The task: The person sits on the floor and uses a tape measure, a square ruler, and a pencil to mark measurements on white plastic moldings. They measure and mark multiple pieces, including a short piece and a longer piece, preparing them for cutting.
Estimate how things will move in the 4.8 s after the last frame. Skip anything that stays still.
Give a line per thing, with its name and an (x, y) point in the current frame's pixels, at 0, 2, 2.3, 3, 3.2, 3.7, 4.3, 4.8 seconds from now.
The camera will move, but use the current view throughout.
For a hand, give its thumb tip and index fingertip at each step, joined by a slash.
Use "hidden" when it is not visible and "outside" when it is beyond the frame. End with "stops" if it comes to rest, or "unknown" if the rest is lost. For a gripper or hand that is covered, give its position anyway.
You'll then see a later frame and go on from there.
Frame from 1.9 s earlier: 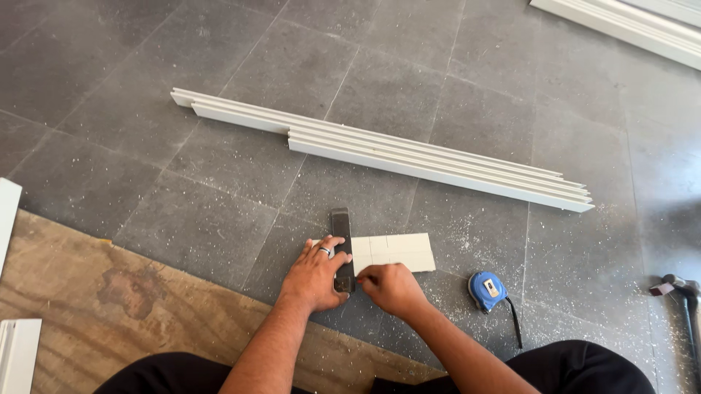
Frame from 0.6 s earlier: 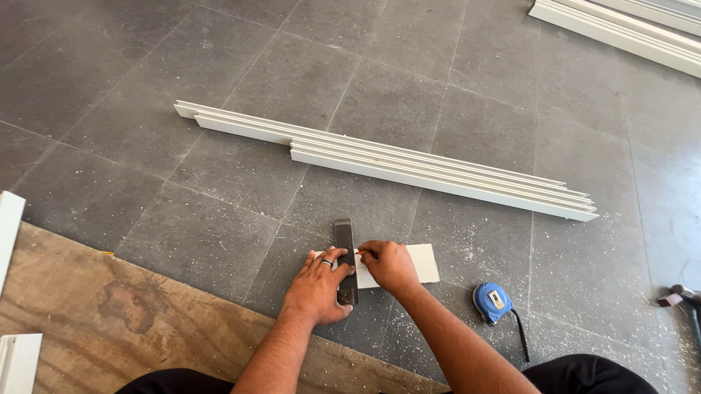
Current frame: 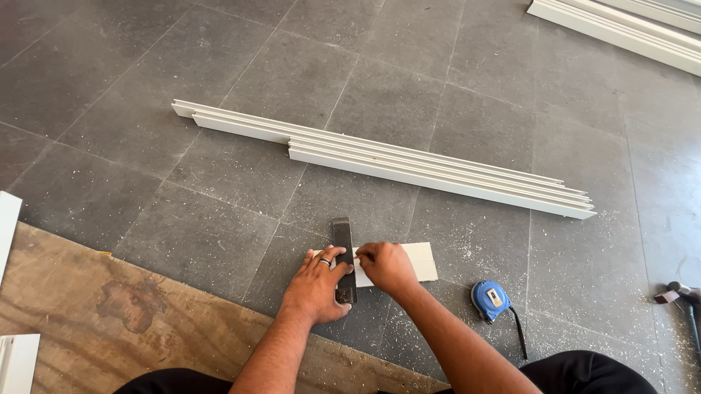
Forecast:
short white plastic molding piece: (370, 256) (370, 256) (370, 256) (362, 274) (364, 273) (364, 269) (351, 305) outside
short white plastic molding piece: (368, 278) (368, 278) (368, 278) (366, 295) (369, 295) (373, 293) (382, 293) (382, 293)
dark metal try square: (344, 259) hidden hidden (261, 275) stops
short orange pencil: (360, 257) hidden hidden hidden (450, 290) (452, 265) (458, 346) outside

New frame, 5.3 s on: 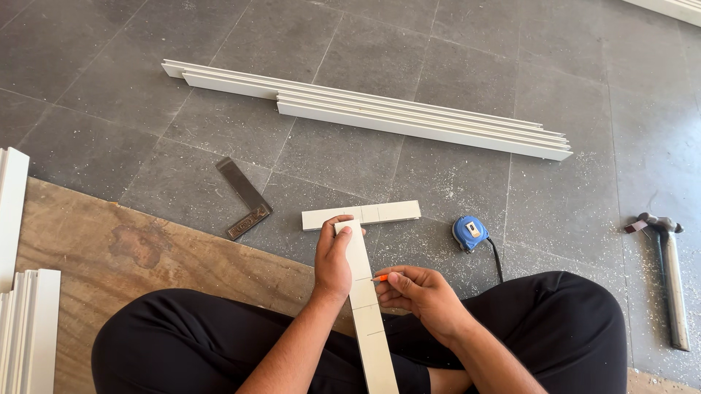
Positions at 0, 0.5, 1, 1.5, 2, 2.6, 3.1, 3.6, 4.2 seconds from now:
short orange pencil: (382, 278) (394, 272) (384, 279) (381, 278) (383, 278) (388, 276) (390, 295) (396, 313) (396, 309)
right hand: (393, 273)/(376, 278) (402, 269)/(389, 272) (387, 279)/(378, 280) (387, 279)/(378, 280) (386, 280)/(380, 281) (384, 280)/(378, 282) (385, 297)/(382, 302) (387, 313)/(384, 319) (389, 315)/(386, 318)

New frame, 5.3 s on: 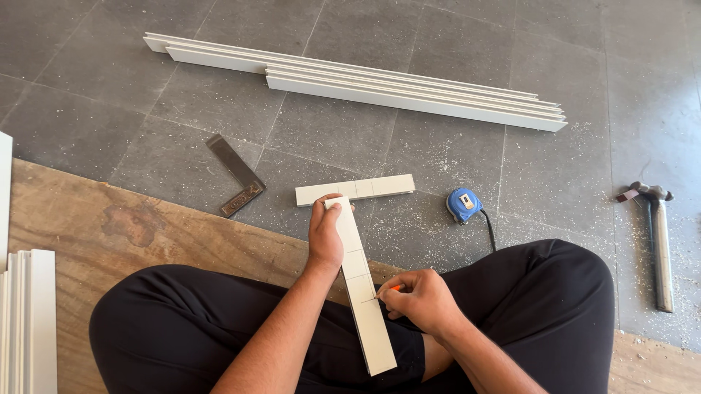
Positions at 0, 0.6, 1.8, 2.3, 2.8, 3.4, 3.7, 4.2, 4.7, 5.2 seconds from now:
short orange pencil: (391, 289) (406, 235) (471, 198) (429, 215) (377, 253) (371, 250) (369, 251) (367, 250) (369, 253) (370, 267)
left hand: (335, 207)/(341, 196) (340, 207)/(354, 208) (336, 197)/(335, 185) (350, 206)/(346, 197) stops
right hand: (388, 294)/(382, 296) (415, 237)/(401, 238) (483, 199)/(468, 199) (437, 217)/(427, 218) (385, 254)/(377, 251) (380, 248)/(374, 254) (379, 248)/(374, 250) (376, 249)/(373, 251) (377, 252)/(374, 253) (379, 266)/(377, 269)

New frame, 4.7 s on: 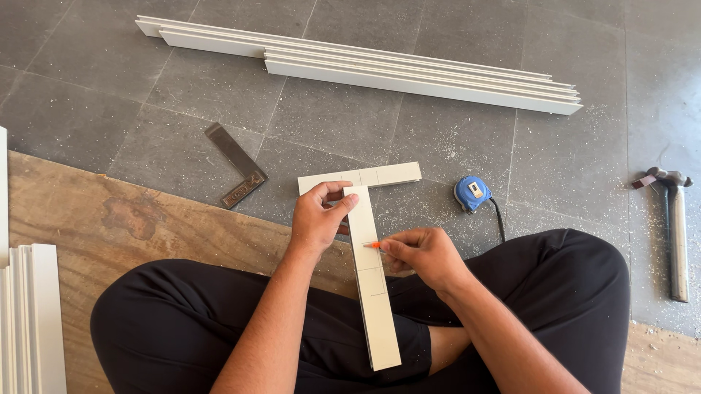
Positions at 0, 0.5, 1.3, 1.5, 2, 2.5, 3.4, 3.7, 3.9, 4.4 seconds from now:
short white plastic molding piece: (370, 273) (371, 273) (369, 274) (369, 273) (368, 274) (368, 272) (367, 272) (368, 271) (368, 270) (358, 209)
short orange pencil: (376, 245) (377, 260) (379, 266) (379, 277) (378, 273) (379, 279) (381, 291) (381, 288) (421, 231) (410, 213)
left hand: (356, 197)/(351, 185) (356, 197)/(350, 187) (353, 198)/(349, 187) (353, 198)/(349, 188) (353, 199)/(350, 188) (351, 197)/(346, 186) (351, 197)/(347, 185) (350, 198)/(347, 185) (349, 194)/(347, 180) (295, 176)/(289, 169)
right hand: (384, 244)/(381, 245) (386, 258)/(385, 261) (386, 264)/(385, 267) (388, 275)/(387, 277) (387, 271)/(386, 273) (389, 278)/(389, 282) (388, 290)/(388, 292) (392, 289)/(393, 290) (435, 235)/(419, 235) (418, 211)/(406, 205)

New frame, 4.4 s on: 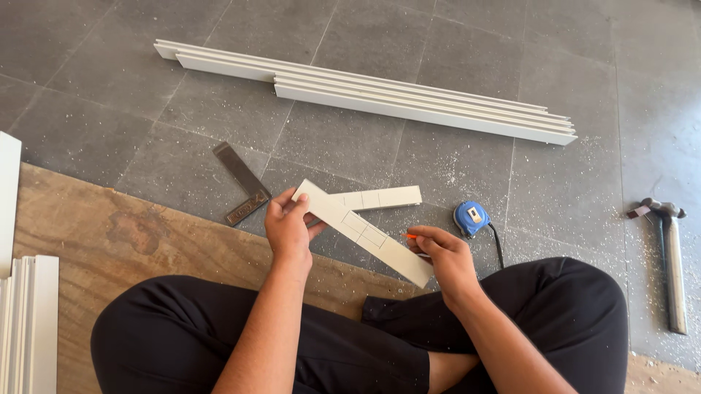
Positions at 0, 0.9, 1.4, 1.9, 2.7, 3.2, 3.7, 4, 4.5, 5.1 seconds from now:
short white plastic molding piece: (363, 232) (377, 233) stops
short white plastic molding piece: (361, 200) (365, 189) (360, 214) (373, 241) (375, 256) stops
short orange pencil: (413, 236) (430, 193) (421, 211) (398, 237) (395, 234) (394, 232) (393, 232) (393, 233) (394, 239) (394, 245)
left hand: (303, 199)/(298, 192) (333, 204)/(330, 192) (381, 251)/(355, 216) (354, 222)/(368, 223) (359, 229)/(364, 236) stops
right hand: (420, 235)/(409, 229) (437, 196)/(431, 192) (422, 213)/(414, 207) (402, 237)/(393, 235) (395, 236)/(389, 232) (390, 237)/(383, 233) (389, 236)/(380, 235) (388, 237)/(380, 238) (389, 243)/(382, 242) (390, 252)/(384, 250)

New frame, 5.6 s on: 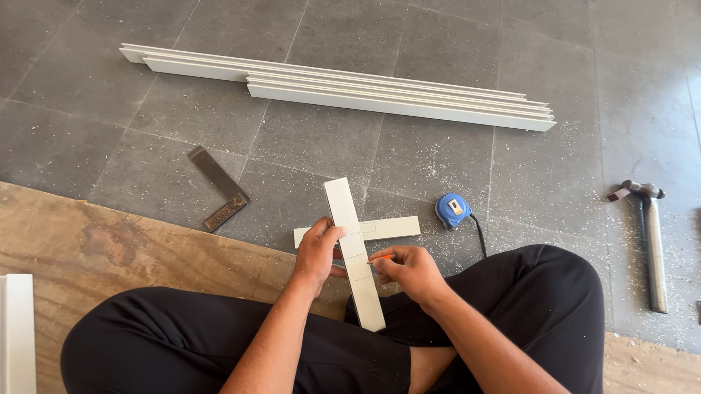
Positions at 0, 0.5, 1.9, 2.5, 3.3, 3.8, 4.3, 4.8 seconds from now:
short orange pencil: (382, 257) (382, 251) (383, 268) (370, 234) (361, 233) (362, 238) (361, 234) (365, 242)
right hand: (377, 263)/(370, 262) (375, 257)/(369, 256) (378, 275)/(373, 273) (380, 234)/(372, 234) (368, 235)/(364, 231) (368, 241)/(366, 234) (369, 236)/(367, 231) (372, 247)/(370, 240)

